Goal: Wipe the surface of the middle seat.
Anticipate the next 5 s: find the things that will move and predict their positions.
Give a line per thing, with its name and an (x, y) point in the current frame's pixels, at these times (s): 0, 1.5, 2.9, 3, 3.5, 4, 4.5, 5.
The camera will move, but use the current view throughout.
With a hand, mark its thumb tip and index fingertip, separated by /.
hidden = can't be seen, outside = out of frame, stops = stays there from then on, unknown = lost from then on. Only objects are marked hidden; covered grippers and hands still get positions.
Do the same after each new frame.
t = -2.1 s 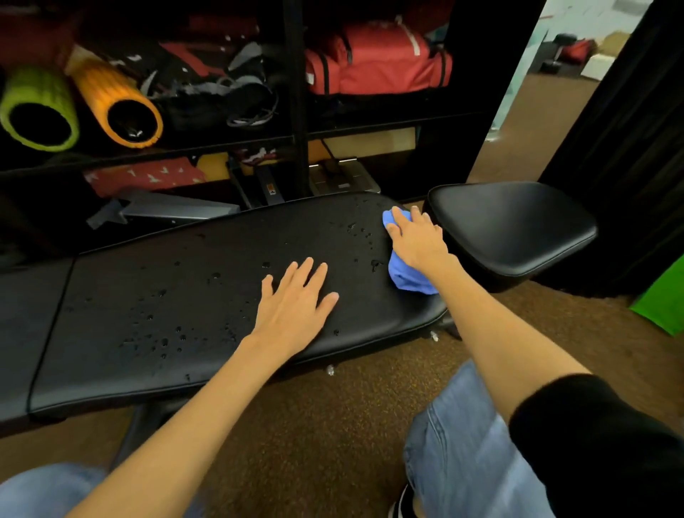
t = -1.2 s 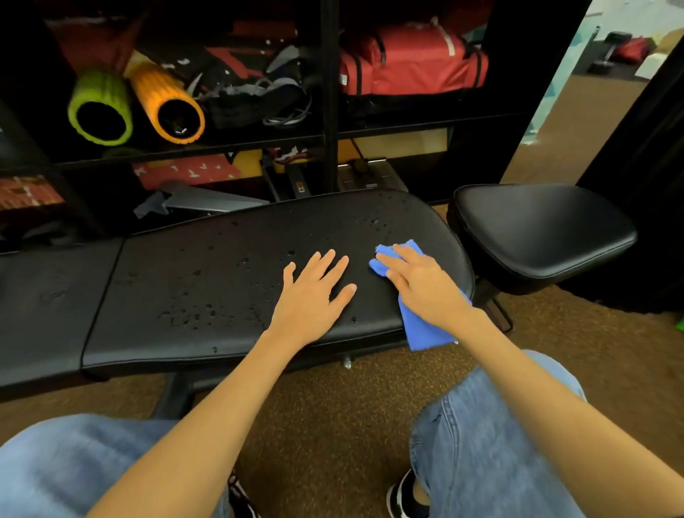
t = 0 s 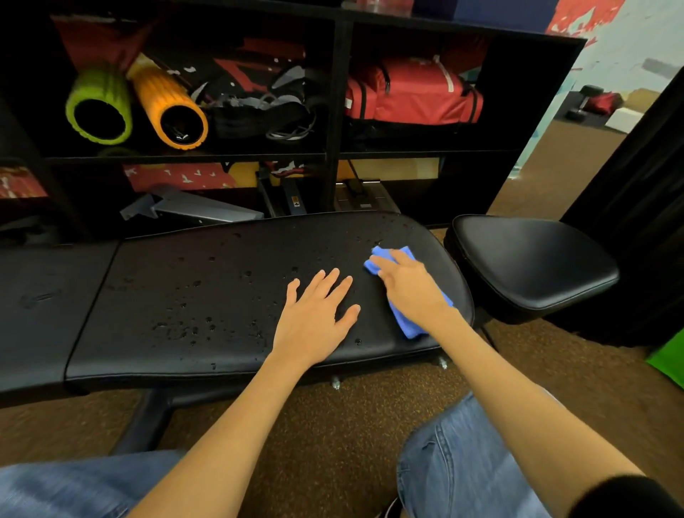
blue cleaning cloth: (407, 293) (414, 277) (399, 250) (412, 257) (365, 236) (390, 244) (410, 277) (389, 247)
left hand: (355, 303)/(348, 271) (434, 273)/(429, 253) (414, 235)/(410, 222) (431, 238)/(429, 229) (373, 221)/(372, 200) (404, 224)/(407, 209) (431, 259)/(431, 239) (409, 234)/(400, 220)
right hand: (389, 274)/(376, 256) (449, 241)/(444, 234) (443, 242)/(438, 235) (445, 247)/(438, 256) (442, 240)/(441, 229) stops

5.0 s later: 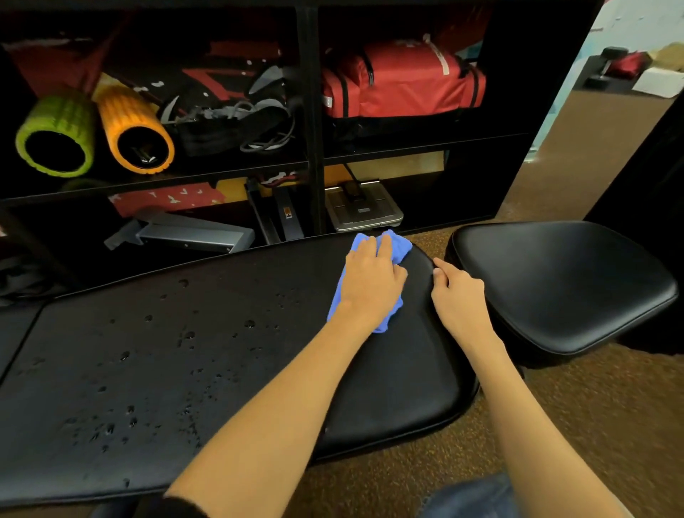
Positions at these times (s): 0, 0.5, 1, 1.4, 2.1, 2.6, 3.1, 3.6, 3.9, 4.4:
blue cleaning cloth: (371, 280) (381, 322) (347, 292) (399, 315) (396, 364) (347, 337) (450, 316) (397, 364) (378, 329) (374, 309)
left hand: (393, 264)/(384, 244) (338, 326)/(335, 291) (227, 358)/(222, 316) (226, 359)/(220, 321) (221, 357)/(217, 320) stops
right hand: (440, 268)/(438, 255) (396, 264)/(419, 251) (326, 271)/(324, 250) (371, 295)/(361, 272) (359, 334)/(355, 319) (315, 314)/(309, 300) (436, 281)/(440, 264) (384, 331)/(384, 305) (402, 284)/(407, 277) (338, 320)/(327, 309)

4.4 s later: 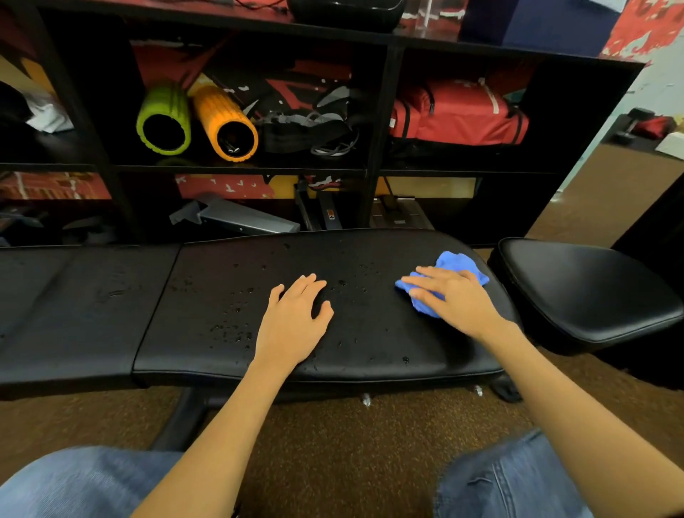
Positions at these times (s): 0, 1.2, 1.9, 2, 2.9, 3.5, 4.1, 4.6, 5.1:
blue cleaning cloth: (445, 283) (442, 340) (428, 362) (433, 351) (434, 321) (445, 334) (445, 351) (424, 319) (456, 300)
left hand: (327, 298)/(323, 274) (326, 298)/(322, 274) (327, 299)/(323, 275) (326, 298)/(322, 275) (326, 299)/(323, 276) (326, 298)/(323, 276) (327, 299)/(323, 275) (326, 300)/(321, 275) (316, 281)/(311, 257)
right hand: (415, 288)/(404, 280) (399, 359)/(383, 327) (384, 377)/(367, 351) (394, 353)/(376, 331) (389, 306)/(377, 290) (404, 314)/(392, 296) (405, 333)/(395, 305) (380, 294)/(378, 270) (424, 269)/(422, 258)

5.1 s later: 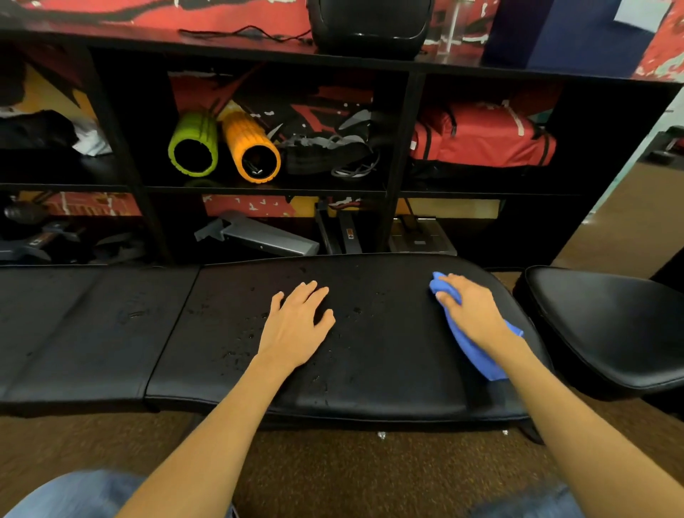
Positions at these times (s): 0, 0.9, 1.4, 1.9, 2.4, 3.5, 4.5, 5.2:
blue cleaning cloth: (476, 330) (449, 295) (444, 308) (403, 282) (429, 280) (408, 309) (451, 325) (453, 344)
right hand: (442, 296)/(440, 285) (427, 263)/(417, 262) (414, 284)/(403, 274) (375, 254)/(369, 250) (407, 250)/(398, 248) (379, 288)/(366, 276) (419, 296)/(408, 287) (416, 320)/(399, 308)

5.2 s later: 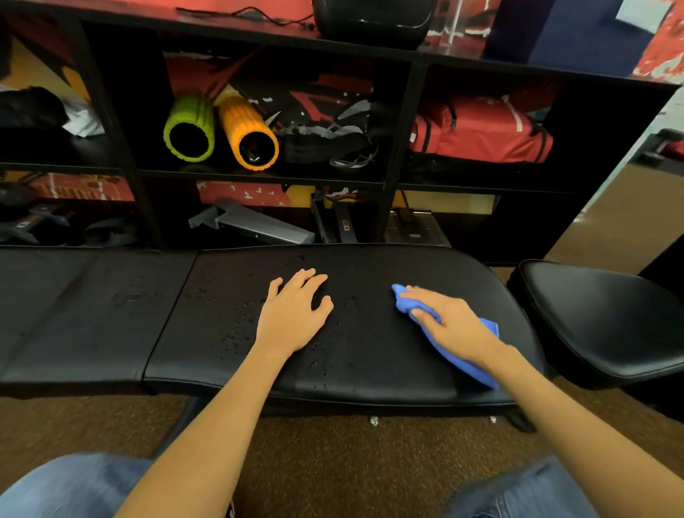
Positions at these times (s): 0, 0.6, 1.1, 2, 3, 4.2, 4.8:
blue cleaning cloth: (451, 335) (389, 350) (404, 350) (386, 399) (339, 352) (349, 359) (362, 347)
left hand: (327, 293)/(324, 270) (323, 296)/(321, 274) (413, 317)/(371, 291) (395, 372)/(413, 359) (351, 311)/(376, 293) (364, 314)/(387, 302) (376, 304)/(395, 297)
right hand: (415, 311)/(399, 299) (349, 311)/(347, 292) (437, 307)/(435, 293) (436, 315)/(434, 295) stops

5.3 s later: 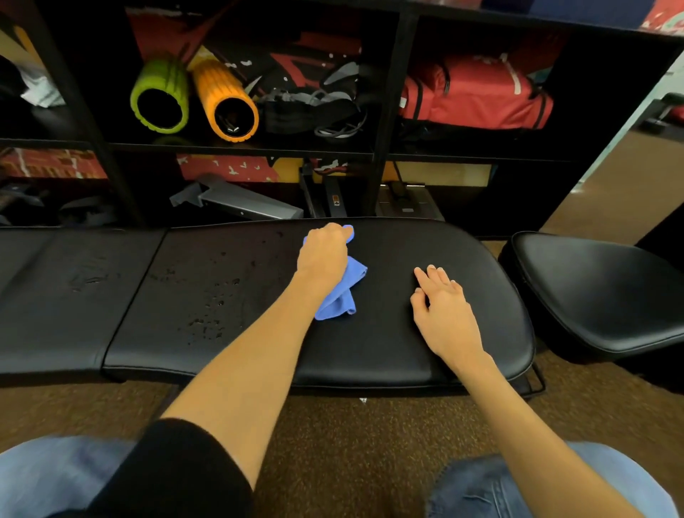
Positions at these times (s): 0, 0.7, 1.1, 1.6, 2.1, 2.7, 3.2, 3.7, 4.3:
blue cleaning cloth: (335, 277) (323, 265) (348, 278) (370, 254) (339, 259) (314, 258) (343, 247) (332, 263) (317, 281)
left hand: (326, 247)/(341, 245) (319, 236)/(330, 241) (322, 250)/(322, 229) (232, 255)/(224, 230) (228, 258)/(220, 233) stops
right hand: (420, 289)/(420, 266) (419, 289)/(419, 265) (406, 261)/(413, 240) (355, 220)/(369, 215) (312, 239)/(305, 224) (286, 236)/(280, 225) (317, 220)/(317, 228) (304, 243)/(295, 230) (274, 268)/(267, 241)

